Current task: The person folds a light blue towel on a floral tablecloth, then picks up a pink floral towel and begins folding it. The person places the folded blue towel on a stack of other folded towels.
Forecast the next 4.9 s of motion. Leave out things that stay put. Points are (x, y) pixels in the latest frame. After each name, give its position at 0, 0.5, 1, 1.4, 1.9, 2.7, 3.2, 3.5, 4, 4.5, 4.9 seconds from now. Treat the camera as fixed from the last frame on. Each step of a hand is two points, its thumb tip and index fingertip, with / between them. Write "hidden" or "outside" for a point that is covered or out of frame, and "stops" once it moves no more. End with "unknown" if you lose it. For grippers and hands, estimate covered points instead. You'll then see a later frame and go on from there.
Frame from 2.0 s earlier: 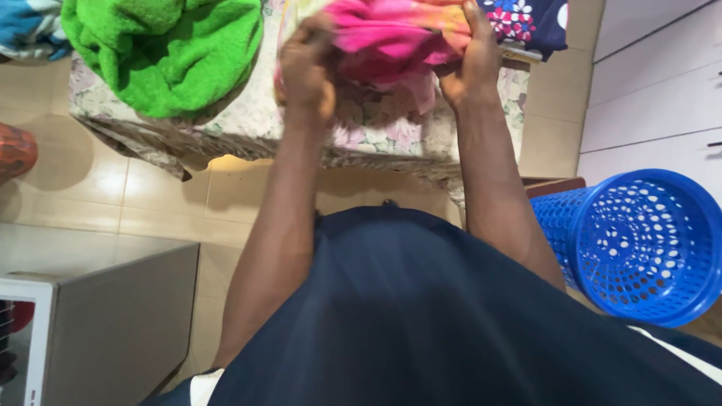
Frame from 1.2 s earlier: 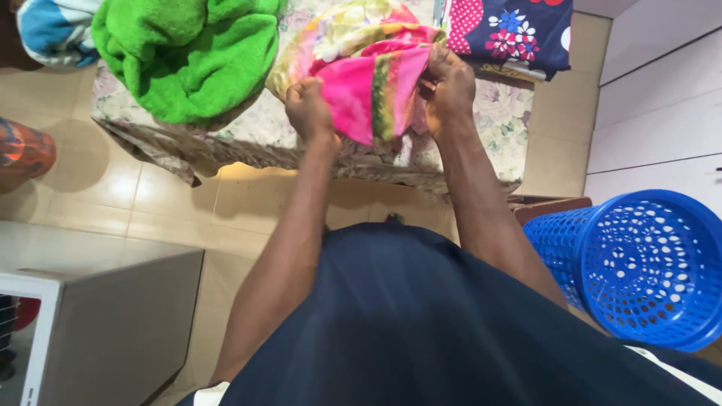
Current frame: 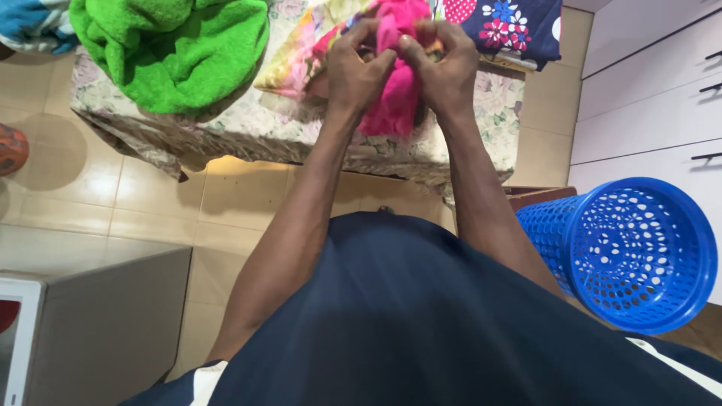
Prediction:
pink floral cloth: (372, 59) (369, 59) (369, 56) (369, 57) (376, 56) (369, 67) (370, 71) (367, 73) (365, 71) (363, 71) (359, 73)
left hand: (394, 48)/(387, 31) (396, 55)/(384, 38) (397, 29)/(372, 31) (379, 35)/(361, 42) (388, 41)/(381, 63) (381, 35)/(379, 39) (397, 40)/(395, 26) (398, 44)/(395, 32) (388, 33)/(387, 38) (398, 43)/(382, 29) (418, 45)/(413, 43)
right hand: (409, 39)/(422, 32) outside/(424, 18) (415, 8)/(418, 14) outside outside/(452, 3) (435, 29)/(436, 22) (419, 38)/(420, 30) (433, 25)/(426, 36) (421, 40)/(417, 40) (431, 41)/(420, 50) (436, 40)/(421, 46)

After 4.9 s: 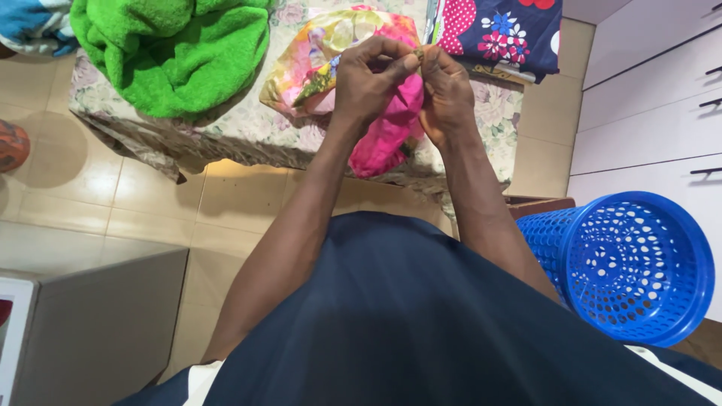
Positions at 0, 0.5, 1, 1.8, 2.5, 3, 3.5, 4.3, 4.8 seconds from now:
pink floral cloth: (355, 81) (360, 78) (357, 75) (374, 79) (365, 72) (358, 73) (342, 76) (332, 95) (369, 114)
left hand: (414, 56)/(409, 53) (403, 52)/(404, 46) (412, 61)/(410, 58) (432, 65)/(428, 63) (422, 52)/(424, 59) (416, 37)/(416, 49) (396, 41)/(397, 41) (347, 66)/(345, 50) (337, 77)/(326, 72)
right hand: (431, 51)/(417, 57) (415, 57)/(418, 44) (424, 59)/(423, 51) (455, 53)/(450, 55) (447, 56)/(438, 53) (435, 44)/(429, 42) (420, 27)/(421, 30) (370, 123)/(367, 114) (413, 104)/(422, 106)

